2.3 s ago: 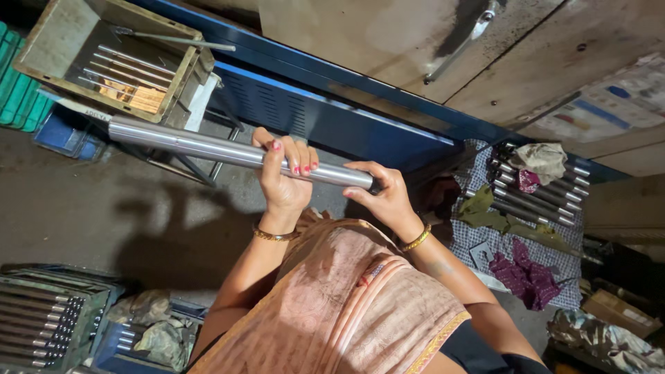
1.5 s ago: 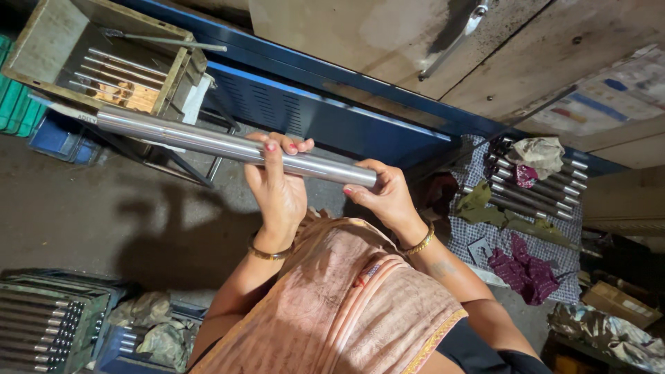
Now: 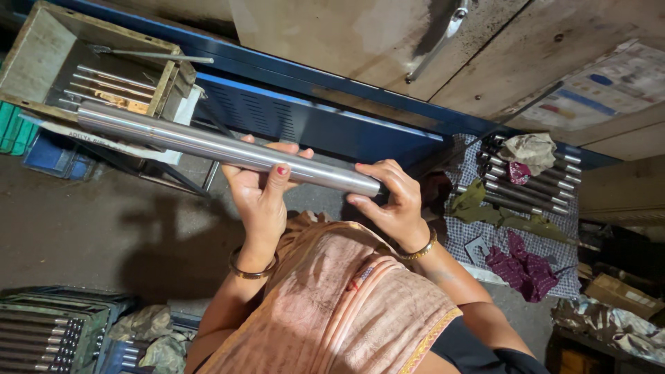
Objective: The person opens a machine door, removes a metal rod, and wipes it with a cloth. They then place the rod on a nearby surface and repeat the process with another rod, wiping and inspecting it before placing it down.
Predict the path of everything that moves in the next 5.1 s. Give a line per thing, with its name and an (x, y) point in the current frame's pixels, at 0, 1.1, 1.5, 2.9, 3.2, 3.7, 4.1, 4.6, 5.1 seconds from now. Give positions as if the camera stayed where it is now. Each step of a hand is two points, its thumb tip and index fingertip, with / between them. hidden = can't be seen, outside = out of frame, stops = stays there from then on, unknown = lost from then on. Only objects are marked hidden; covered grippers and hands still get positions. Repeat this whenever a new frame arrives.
polished steel rod: (229, 151) (370, 146) (450, 165) (455, 202) (458, 201) (443, 202) (452, 203) (474, 208) (459, 210)
purple dotted cloth: (522, 268) (522, 268) (522, 268) (522, 245) (573, 248) (550, 239) (544, 241) stops
small sandpaper piece: hidden hidden hidden (559, 262) (559, 262) (559, 262) (559, 264) (561, 253) (548, 207)
left hand: (285, 165)/(252, 140) (418, 186)/(413, 157) (464, 188)/(466, 174) (461, 218)/(454, 206) (465, 217)/(457, 205) (452, 217)/(443, 207) (461, 217)/(453, 207) (484, 223)/(474, 211) (473, 223)/(460, 215)
right hand: (348, 199)/(361, 169) (425, 217)/(420, 204) (485, 234)/(482, 225) (471, 242)/(473, 236) (571, 265)/(578, 262) (489, 255)/(487, 247) (544, 260)/(548, 257) (546, 247)/(556, 250) (529, 217)/(540, 208)

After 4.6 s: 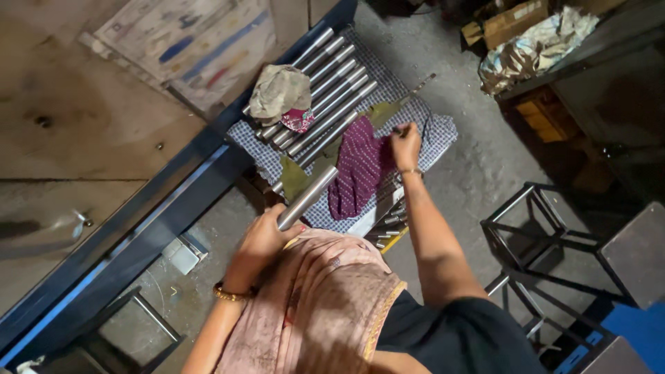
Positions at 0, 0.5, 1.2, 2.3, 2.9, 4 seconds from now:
polished steel rod: (281, 223) (285, 217) (281, 225) (273, 238) (270, 247) (238, 242)
small sandpaper piece: (399, 130) (319, 165) (298, 189) (300, 211) hidden (317, 225)
left hand: (301, 227)/(287, 220) (304, 216)/(293, 215) (299, 223)/(281, 215) (298, 237)/(291, 229) (300, 247)/(293, 244) (257, 241)/(262, 230)
right hand: (389, 129)/(397, 123) (327, 170)/(322, 158) (316, 187)/(301, 178) (313, 204)/(303, 200) (316, 202)/(315, 199) (316, 227)/(327, 220)

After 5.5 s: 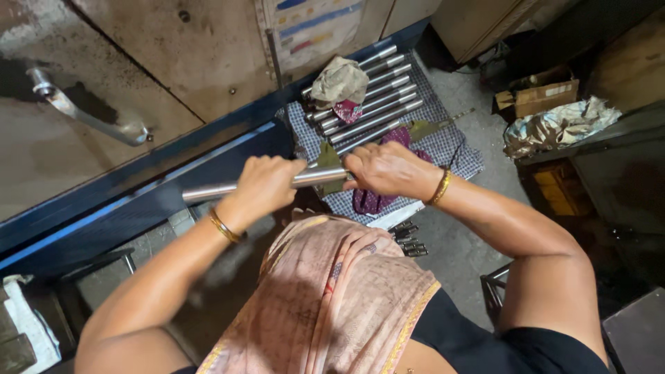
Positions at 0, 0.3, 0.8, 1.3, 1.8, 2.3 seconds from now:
polished steel rod: (276, 183) (273, 172) (268, 164) (260, 158) (274, 171) (256, 160)
small sandpaper piece: (349, 175) (358, 188) (358, 184) (361, 195) (352, 171) (354, 187)
left hand: (286, 186)/(297, 173) (298, 168)/(294, 173) (296, 158)/(287, 166) (292, 153)/(284, 164) (286, 175)/(293, 162) (290, 154)/(282, 164)
right hand: (346, 196)/(359, 179) (344, 187)/(352, 202) (346, 171)/(349, 203) (352, 183)/(355, 195) (350, 190)/(353, 167) (346, 175)/(346, 193)

